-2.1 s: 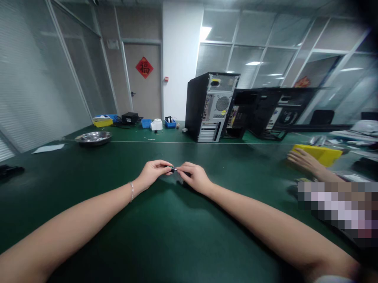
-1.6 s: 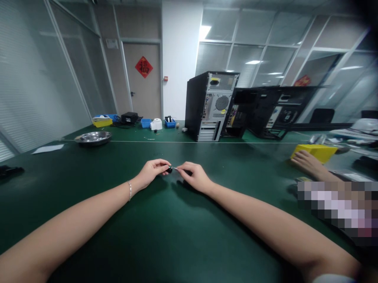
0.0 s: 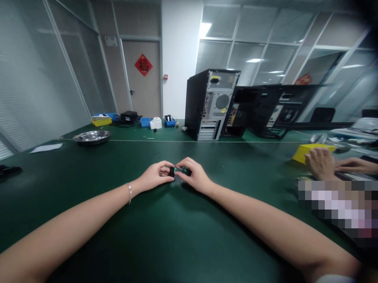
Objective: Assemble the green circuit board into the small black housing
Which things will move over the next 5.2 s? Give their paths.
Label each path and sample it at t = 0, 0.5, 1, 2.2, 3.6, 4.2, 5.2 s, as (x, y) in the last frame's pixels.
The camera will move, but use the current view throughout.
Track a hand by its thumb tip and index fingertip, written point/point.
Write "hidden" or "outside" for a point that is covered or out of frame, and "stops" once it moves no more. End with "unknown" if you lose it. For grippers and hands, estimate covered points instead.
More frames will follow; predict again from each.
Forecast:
small green circuit board: (176, 171) (177, 172) (170, 165) (172, 168) (172, 168) (174, 167) (171, 171)
left hand: (174, 180)/(175, 169) (176, 173)/(176, 169) (170, 165)/(175, 162) (171, 171)/(174, 167) (172, 171)/(175, 167) (171, 171)/(174, 163) (171, 170)/(172, 162)

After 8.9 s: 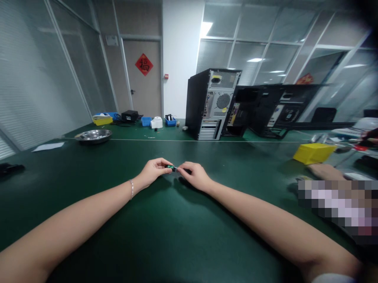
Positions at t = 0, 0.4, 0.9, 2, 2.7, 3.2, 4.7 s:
small black housing: (172, 169) (172, 168) (167, 166) (171, 169) (172, 169) (173, 169) (168, 176)
small green circuit board: (170, 167) (170, 166) (168, 166) (170, 166) (171, 167) (171, 167) (175, 174)
left hand: (174, 171)/(172, 166) (173, 170)/(172, 165) (170, 167)/(170, 158) (172, 170)/(175, 166) (172, 170)/(176, 167) (173, 170)/(175, 166) (178, 182)/(171, 175)

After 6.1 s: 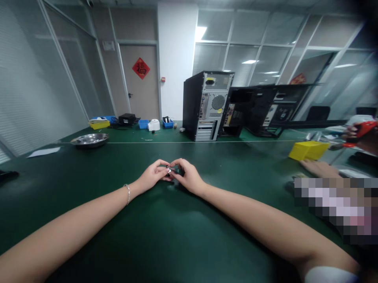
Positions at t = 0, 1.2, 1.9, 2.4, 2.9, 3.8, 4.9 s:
small black housing: (169, 170) (167, 169) (164, 168) (165, 168) (165, 169) (167, 170) (163, 164)
small green circuit board: (173, 169) (169, 168) (165, 168) (165, 168) (165, 169) (166, 170) (165, 164)
right hand: (172, 172)/(171, 167) (172, 170)/(174, 170) (173, 168)/(174, 169) (174, 169)/(173, 172) stops

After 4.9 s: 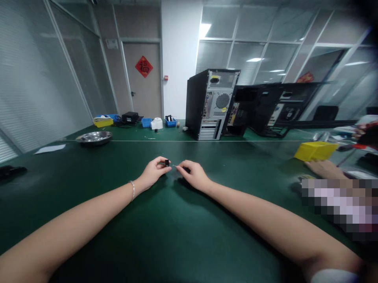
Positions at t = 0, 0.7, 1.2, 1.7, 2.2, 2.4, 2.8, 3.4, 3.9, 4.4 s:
left hand: (172, 168)/(169, 163) (174, 170)/(176, 165) (171, 165)/(175, 163) (173, 168)/(176, 165) (173, 168)/(176, 165) (173, 168)/(176, 165) (170, 167)/(170, 162) (173, 166)/(172, 163) (172, 168)/(172, 169) (174, 169)/(175, 164)

